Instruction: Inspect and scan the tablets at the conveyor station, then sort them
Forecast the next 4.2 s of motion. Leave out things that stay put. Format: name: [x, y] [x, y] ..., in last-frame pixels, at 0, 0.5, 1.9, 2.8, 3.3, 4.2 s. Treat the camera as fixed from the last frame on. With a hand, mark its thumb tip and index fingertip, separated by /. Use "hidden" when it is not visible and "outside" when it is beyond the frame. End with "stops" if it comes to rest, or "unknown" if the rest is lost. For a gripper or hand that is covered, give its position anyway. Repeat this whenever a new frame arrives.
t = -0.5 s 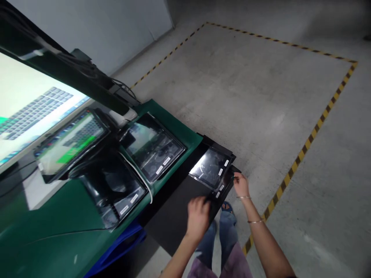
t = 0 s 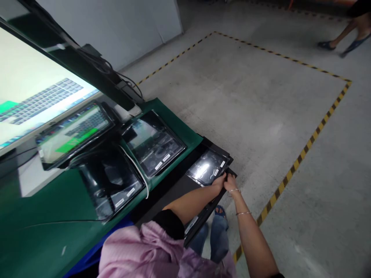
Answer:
long black foam sheet: [181, 188] [181, 188] [181, 188] [181, 188] [196, 189] [198, 198]
black tablet with two labels: [208, 168] [208, 168] [208, 168] [208, 168] [208, 170] [212, 179]
black tablet with two labels: [224, 185] [226, 188] [209, 220] [163, 221] [169, 214] [169, 223]
right hand: [225, 182]/[224, 174] [234, 176]/[233, 177] [252, 237]/[251, 227] [205, 196]/[203, 191] [223, 151]/[224, 155] [232, 170]/[236, 164]

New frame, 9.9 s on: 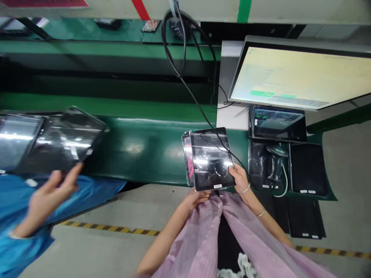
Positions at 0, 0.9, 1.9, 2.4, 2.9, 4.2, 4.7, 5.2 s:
black tablet with one label: [212, 158] [203, 152] [201, 152] [199, 152] [200, 151] hidden [209, 174] [213, 156]
handheld barcode scanner: [277, 160] hidden [228, 184] [237, 155] [239, 154] [239, 154] [237, 152] [237, 149]
left hand: [207, 189]/[206, 188] [200, 162]/[198, 158] [199, 162]/[197, 159] [196, 160]/[194, 158] [197, 158]/[194, 154] unknown

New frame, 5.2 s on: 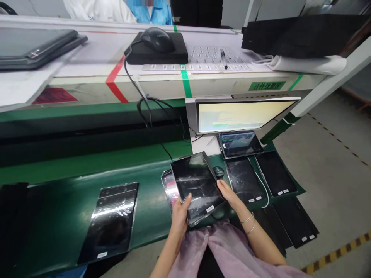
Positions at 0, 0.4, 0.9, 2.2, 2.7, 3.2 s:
black tablet with one label: [197, 188] [201, 191] [205, 193] [194, 185] [196, 185] [199, 185]
left hand: [193, 195]/[191, 193] [193, 195]/[192, 193] [190, 202]/[183, 192] [188, 184]/[184, 191] [186, 185]/[184, 189] [191, 183]/[186, 187]
right hand: [217, 180]/[213, 182] [220, 193]/[217, 194] [228, 207]/[223, 197] [215, 193]/[215, 194] [218, 193]/[219, 195] [218, 189]/[215, 186]

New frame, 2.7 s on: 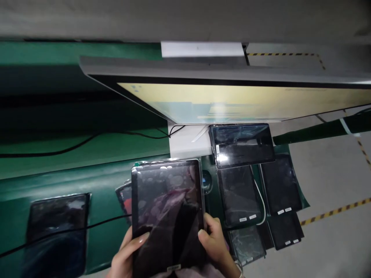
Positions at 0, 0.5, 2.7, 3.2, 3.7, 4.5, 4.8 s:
handheld barcode scanner: [207, 183] [207, 183] [207, 183] [207, 183] [207, 183] [210, 192] [206, 204]
tablet with red lock screen: [125, 199] [125, 199] [158, 211] [153, 220] [159, 210] [172, 193] [171, 194]
left hand: [146, 231]/[148, 224] [154, 225]/[152, 218] [100, 265]/[114, 252] outside/[110, 264] [105, 265]/[115, 244] [152, 234]/[146, 231] [148, 234]/[143, 237]
right hand: [199, 233]/[201, 235] [199, 228]/[197, 217] unknown

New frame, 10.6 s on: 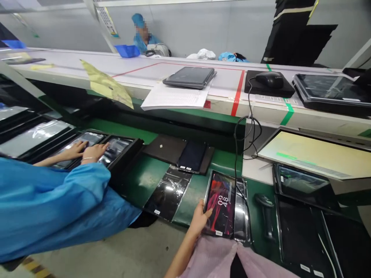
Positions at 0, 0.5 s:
tablet with red lock screen: [221, 204] [192, 207]
left hand: [213, 210]/[207, 207] [185, 216]/[178, 217]

